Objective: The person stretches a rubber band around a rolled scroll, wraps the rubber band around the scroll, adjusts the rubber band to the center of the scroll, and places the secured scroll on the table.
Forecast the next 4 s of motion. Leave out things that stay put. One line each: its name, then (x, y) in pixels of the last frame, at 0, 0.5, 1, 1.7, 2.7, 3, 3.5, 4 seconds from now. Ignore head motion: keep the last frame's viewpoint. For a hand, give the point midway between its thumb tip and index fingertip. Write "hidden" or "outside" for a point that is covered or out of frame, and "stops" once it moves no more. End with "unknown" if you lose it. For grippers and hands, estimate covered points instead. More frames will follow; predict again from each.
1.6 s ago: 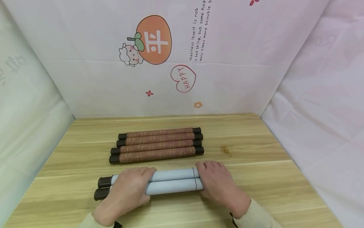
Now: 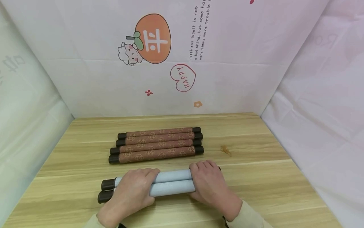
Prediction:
light blue rolled scroll: (163, 184) (165, 185) (167, 185) (165, 182) (167, 180) (167, 181) (170, 183) (172, 184)
right hand: (196, 181) (189, 183) (185, 187) (199, 178) (200, 178) (199, 178) (192, 183) (186, 185)

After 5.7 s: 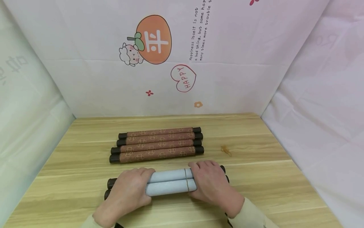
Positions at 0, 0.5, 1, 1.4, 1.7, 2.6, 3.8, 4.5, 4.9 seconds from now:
light blue rolled scroll: (167, 182) (168, 182) (170, 183) (171, 184) (172, 184) (175, 186) (171, 182) stops
left hand: (154, 184) (155, 184) (156, 184) (158, 186) (158, 186) (161, 187) (157, 183) stops
right hand: (193, 179) (198, 180) (195, 183) (188, 185) (187, 185) (180, 188) (191, 180) (192, 182) (190, 184)

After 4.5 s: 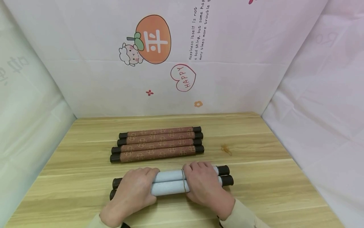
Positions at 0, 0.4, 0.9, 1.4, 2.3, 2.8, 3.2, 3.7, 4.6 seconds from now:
right hand: (192, 181) (190, 183) (187, 185) (184, 187) (180, 185) (187, 182) (189, 183) (186, 186) (182, 186)

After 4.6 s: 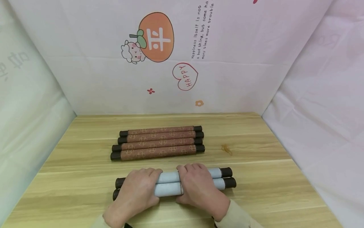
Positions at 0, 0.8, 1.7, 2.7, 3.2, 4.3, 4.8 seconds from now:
light blue rolled scroll: (175, 183) (176, 174) (170, 166) (172, 166) (173, 165) (171, 165) (167, 162)
tan rubber band: (181, 184) (180, 173) (174, 159) (177, 162) (178, 160) (177, 160) (173, 157)
left hand: (161, 184) (169, 187) (171, 184) (174, 185) (175, 186) (172, 183) (168, 181)
right hand: (182, 185) (189, 166) (185, 161) (189, 165) (186, 164) stops

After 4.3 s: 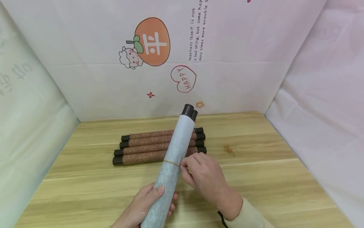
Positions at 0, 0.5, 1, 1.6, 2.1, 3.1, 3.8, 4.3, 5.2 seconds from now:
light blue rolled scroll: (171, 168) (167, 166) (149, 157) (121, 145) (96, 147) (86, 157) (85, 158) (86, 158) (83, 160)
tan rubber band: (172, 163) (167, 161) (70, 155) stops
left hand: (172, 186) (168, 184) (152, 169) (122, 154) (101, 160) (88, 169) (88, 171) (92, 161) (143, 162)
right hand: (187, 165) (186, 166) (189, 163) (193, 162) (195, 163) (196, 164) (196, 165) (202, 160) (226, 150)

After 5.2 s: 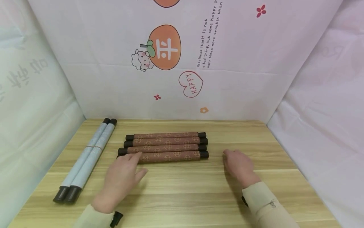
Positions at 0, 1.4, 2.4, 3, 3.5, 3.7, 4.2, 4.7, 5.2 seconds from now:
tan rubber band: hidden hidden hidden (230, 155) (230, 155) (229, 156) (219, 158) (200, 162) (197, 160)
left hand: (147, 162) (161, 171) (162, 173) (164, 175) (166, 175) (169, 174) (184, 169) (199, 165) (194, 164)
right hand: (228, 156) (231, 155) (236, 153) (237, 150) (236, 150) (234, 150) (224, 154) (205, 161) (201, 161)

